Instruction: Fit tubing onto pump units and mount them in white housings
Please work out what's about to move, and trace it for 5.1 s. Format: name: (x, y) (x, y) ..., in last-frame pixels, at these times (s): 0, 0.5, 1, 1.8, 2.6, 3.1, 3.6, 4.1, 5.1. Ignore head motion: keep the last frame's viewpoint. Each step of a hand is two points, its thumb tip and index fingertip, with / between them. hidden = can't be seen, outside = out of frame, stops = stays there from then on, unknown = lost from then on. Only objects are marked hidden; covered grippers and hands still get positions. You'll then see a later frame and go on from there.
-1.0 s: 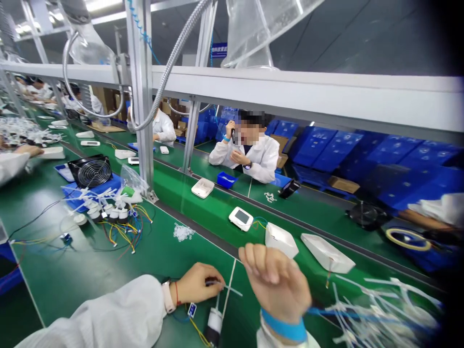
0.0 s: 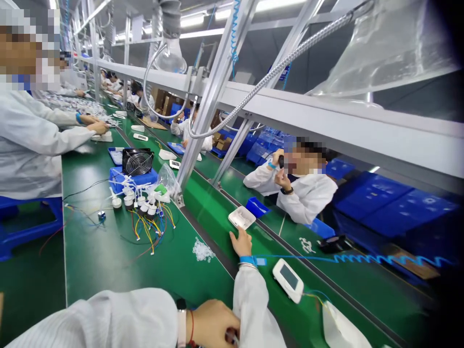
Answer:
pump unit with tubing and wires: outside outside outside outside (256, 319) (255, 319) (248, 328) (250, 332) (240, 328)
white plastic housing: (241, 218) (246, 237) (261, 265) outside outside outside outside outside outside
left hand: outside/(234, 342) outside outside outside (250, 306)/(249, 304) (249, 310)/(249, 307) (242, 329)/(241, 323) (240, 327)/(240, 323) (233, 344)/(248, 321)
right hand: (232, 232)/(237, 226) (252, 243)/(259, 247) (268, 287)/(271, 280) outside (261, 339)/(263, 331) (261, 334)/(261, 327) outside/(256, 346) (246, 336)/(249, 323) (235, 331)/(230, 325)

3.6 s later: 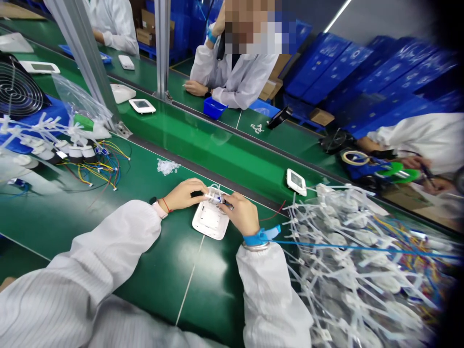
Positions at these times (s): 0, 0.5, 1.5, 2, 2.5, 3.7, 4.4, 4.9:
pump unit with tubing and wires: (215, 196) (215, 198) (209, 199) (217, 197) (216, 198) (218, 200) (217, 197) (229, 157)
white plastic housing: (211, 216) (210, 216) (207, 215) (211, 215) (208, 214) (209, 215) (209, 216) (230, 146)
left hand: (208, 199)/(208, 197) (207, 199)/(208, 197) (205, 209)/(213, 193) (204, 208)/(209, 200) (209, 202)/(214, 196) (215, 208)/(225, 190) (214, 201)/(221, 185) (191, 187)/(196, 179)
right hand: (221, 204)/(222, 203) (212, 201)/(214, 194) (207, 202)/(203, 202) (228, 202)/(226, 200) (225, 201)/(224, 201) (223, 215)/(224, 208) (219, 193)/(218, 189) (235, 153)/(232, 156)

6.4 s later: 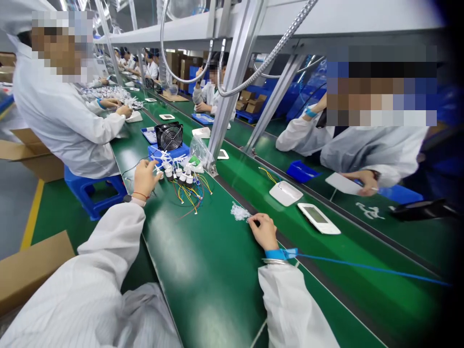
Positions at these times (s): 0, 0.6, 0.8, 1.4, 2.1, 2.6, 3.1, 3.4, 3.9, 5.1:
pump unit with tubing and wires: (157, 174) (200, 261) outside (275, 318) (277, 319) (276, 319) (274, 322) (273, 320) (277, 312) (274, 316)
left hand: (165, 170)/(159, 165) (204, 248)/(227, 241) outside (291, 293)/(295, 294) (296, 297)/(300, 298) (293, 297)/(302, 298) (298, 298)/(301, 300) (296, 294)/(295, 294) (294, 283)/(296, 286) (295, 283)/(295, 289)
right hand: (250, 220)/(249, 222) (261, 229)/(258, 230) (275, 250)/(271, 251) (300, 295)/(295, 297) (298, 293)/(298, 293) (298, 294)/(300, 294) (308, 297)/(299, 294) (312, 297)/(305, 296) (317, 297)/(301, 300) (318, 298)/(305, 304)

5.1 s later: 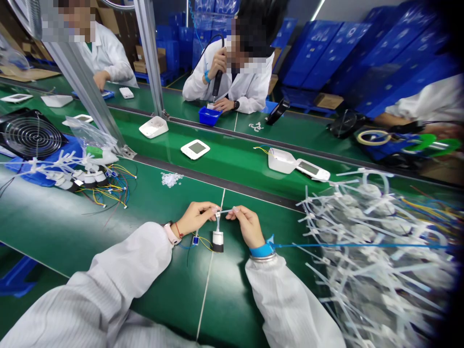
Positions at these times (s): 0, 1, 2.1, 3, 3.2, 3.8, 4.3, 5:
pump unit with tubing and wires: (218, 240) (210, 237) (187, 224) (199, 250) (176, 269) (240, 251) (235, 209) (234, 207)
white plastic housing: (154, 127) (154, 127) (175, 137) (232, 221) (235, 221) (235, 221) (233, 228) (232, 227)
left hand: (217, 209)/(222, 212) (202, 218)/(206, 214) (197, 224)/(198, 221) (196, 255)/(200, 254) (195, 269)/(204, 267) (241, 239)/(236, 236) (226, 202)/(225, 202) (226, 205)/(227, 204)
right hand: (234, 208)/(230, 217) (222, 186)/(218, 183) (181, 145)/(183, 150) (242, 237)/(241, 244) (221, 266)/(217, 245) (231, 254)/(226, 251) (242, 212)/(243, 207) (239, 211)/(239, 208)

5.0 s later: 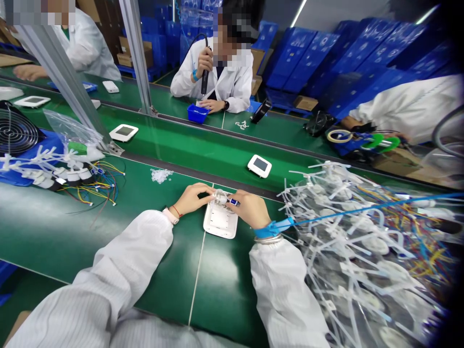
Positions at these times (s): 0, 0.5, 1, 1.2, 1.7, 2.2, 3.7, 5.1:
pump unit with tubing and wires: (223, 199) (219, 202) (209, 201) (208, 200) (207, 200) (212, 203) (215, 203) (219, 206)
white plastic housing: (221, 217) (216, 222) (211, 221) (211, 222) (211, 222) (211, 219) (211, 224) (215, 223)
left hand: (215, 198)/(216, 197) (211, 202)/(211, 201) (204, 204)/(204, 203) (203, 215)/(204, 203) (202, 216)/(205, 203) (202, 215)/(203, 205) (213, 205)/(210, 206) (218, 213)/(219, 210)
right hand: (227, 203)/(227, 200) (221, 205)/(221, 203) (207, 206)/(204, 206) (207, 210)/(203, 210) (204, 211)/(201, 211) (221, 201)/(221, 202) (220, 210)/(222, 209) (230, 204)/(230, 196)

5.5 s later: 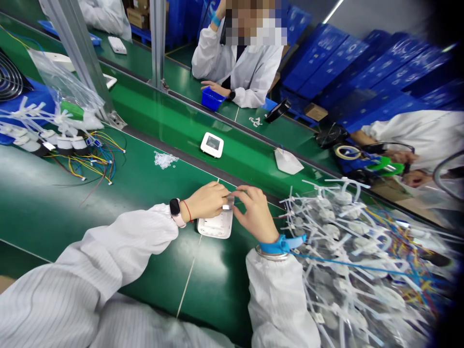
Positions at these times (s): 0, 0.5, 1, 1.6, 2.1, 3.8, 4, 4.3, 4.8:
white plastic housing: (215, 220) (214, 222) (215, 223) (212, 221) (216, 224) hidden hidden (186, 52) (186, 52)
left hand: (224, 208)/(225, 203) (221, 211)/(230, 200) (220, 218)/(232, 192) (219, 217)/(232, 194) (222, 216)/(234, 190) (168, 159)/(171, 156) (139, 142)/(144, 138) (62, 124)/(52, 116) (71, 129)/(59, 121)
right hand: (234, 204)/(230, 197) (229, 208)/(227, 208) (227, 214)/(226, 206) (227, 215)/(225, 212) (225, 212)/(224, 211) unknown

